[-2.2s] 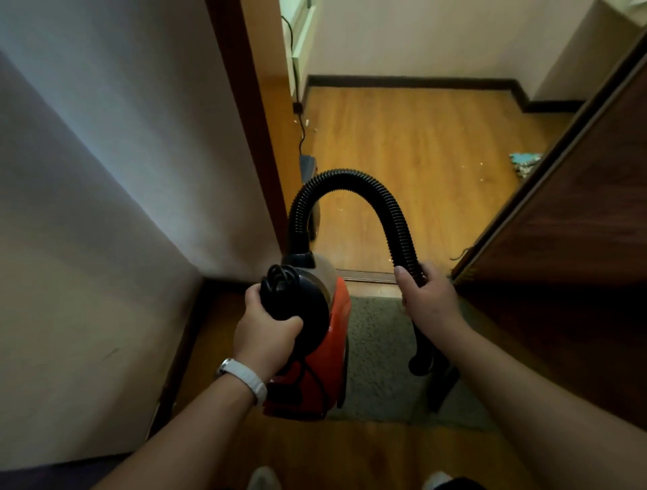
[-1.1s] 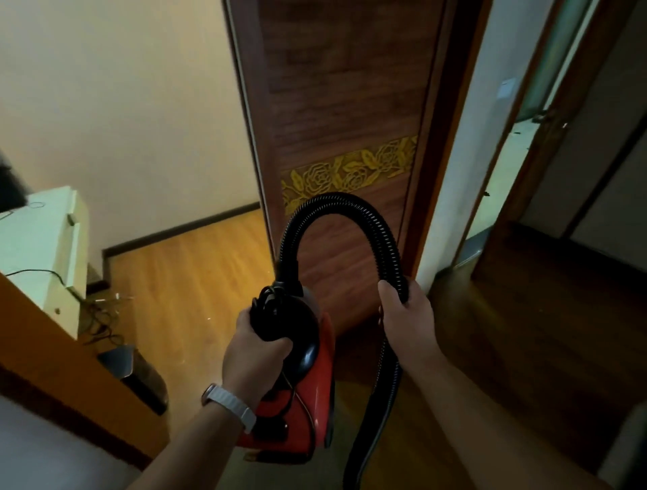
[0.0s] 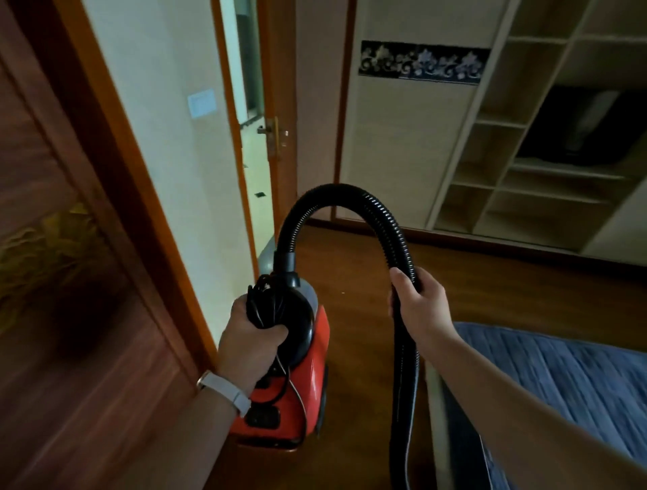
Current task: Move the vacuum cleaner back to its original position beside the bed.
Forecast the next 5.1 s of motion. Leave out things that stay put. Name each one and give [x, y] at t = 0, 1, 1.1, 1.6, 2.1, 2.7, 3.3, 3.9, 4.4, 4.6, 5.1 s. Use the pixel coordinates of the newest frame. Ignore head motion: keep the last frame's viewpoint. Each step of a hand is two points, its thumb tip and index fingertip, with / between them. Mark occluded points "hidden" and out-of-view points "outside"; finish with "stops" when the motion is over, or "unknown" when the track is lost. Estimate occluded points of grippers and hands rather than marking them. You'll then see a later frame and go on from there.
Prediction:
red and black vacuum cleaner with hose: [288, 359] [370, 195] [377, 185] [402, 163] [434, 148] [498, 151] [549, 150] [590, 141] [633, 148] outside outside
left hand: [284, 329]/[268, 299] [367, 187]/[362, 173] [373, 178]/[369, 164] [401, 158]/[402, 147] [438, 148]/[442, 139] [500, 151]/[505, 147] [552, 150]/[555, 147] [597, 142]/[603, 140] [640, 148]/outside outside outside
right hand: [392, 270]/[391, 278] [426, 162]/[425, 167] [436, 152]/[434, 157] [457, 139]/[456, 146] [493, 132]/[491, 134] [555, 143]/[555, 143] [608, 140]/[607, 141] outside/[646, 132] outside outside outside

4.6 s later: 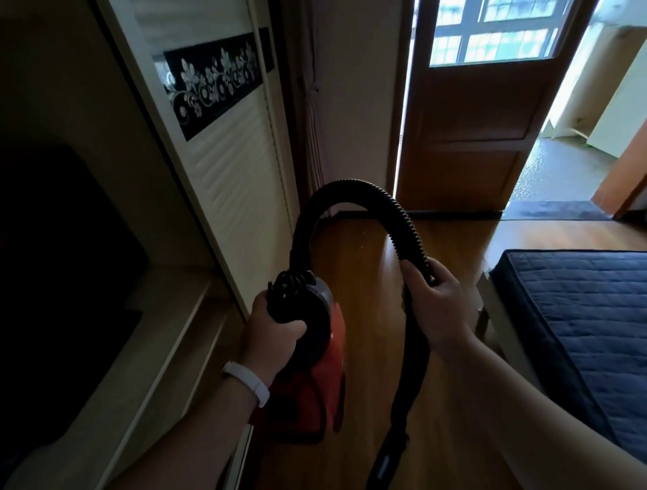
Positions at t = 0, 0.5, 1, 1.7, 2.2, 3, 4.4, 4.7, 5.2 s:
red and black vacuum cleaner with hose: [304, 357] [329, 255] [348, 191] [405, 150] [426, 135] [467, 114] [575, 84] [602, 86] outside
left hand: [299, 330]/[291, 301] [331, 238]/[328, 223] [353, 184]/[351, 165] [403, 147]/[401, 134] [427, 133]/[426, 125] [472, 111]/[474, 107] [584, 86]/[592, 80] [610, 87]/[618, 83] outside
right hand: [402, 262]/[401, 269] [400, 195]/[401, 200] [420, 153]/[419, 158] [461, 120]/[461, 125] [478, 102]/[479, 114] [522, 95]/[518, 100] [633, 66]/[629, 70] outside outside

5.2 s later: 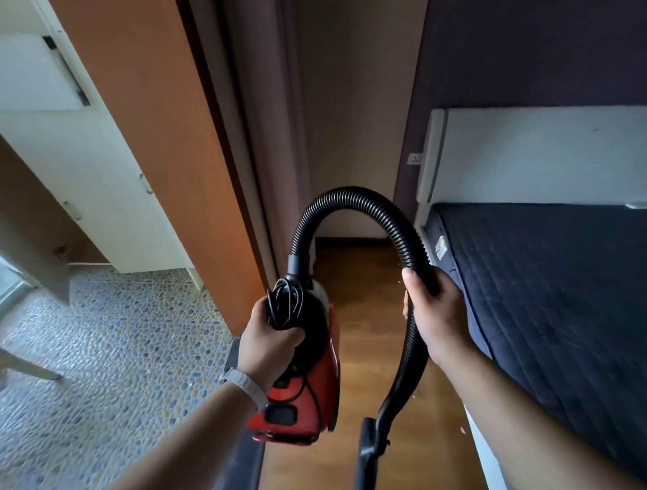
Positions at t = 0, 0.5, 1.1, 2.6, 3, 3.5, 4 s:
red and black vacuum cleaner with hose: [300, 359] [322, 259] [337, 187] [385, 178] [394, 202] [395, 224] [393, 232]
left hand: [298, 335]/[286, 302] [325, 246]/[317, 229] [343, 184]/[338, 173] [384, 186]/[380, 174] [392, 210]/[384, 204] [394, 232]/[385, 225] [392, 239]/[385, 232]
right hand: [404, 269]/[407, 287] [397, 200]/[399, 210] [404, 146]/[403, 155] [420, 166]/[423, 166] [419, 187]/[421, 187] [413, 215]/[417, 214] [412, 220]/[416, 219]

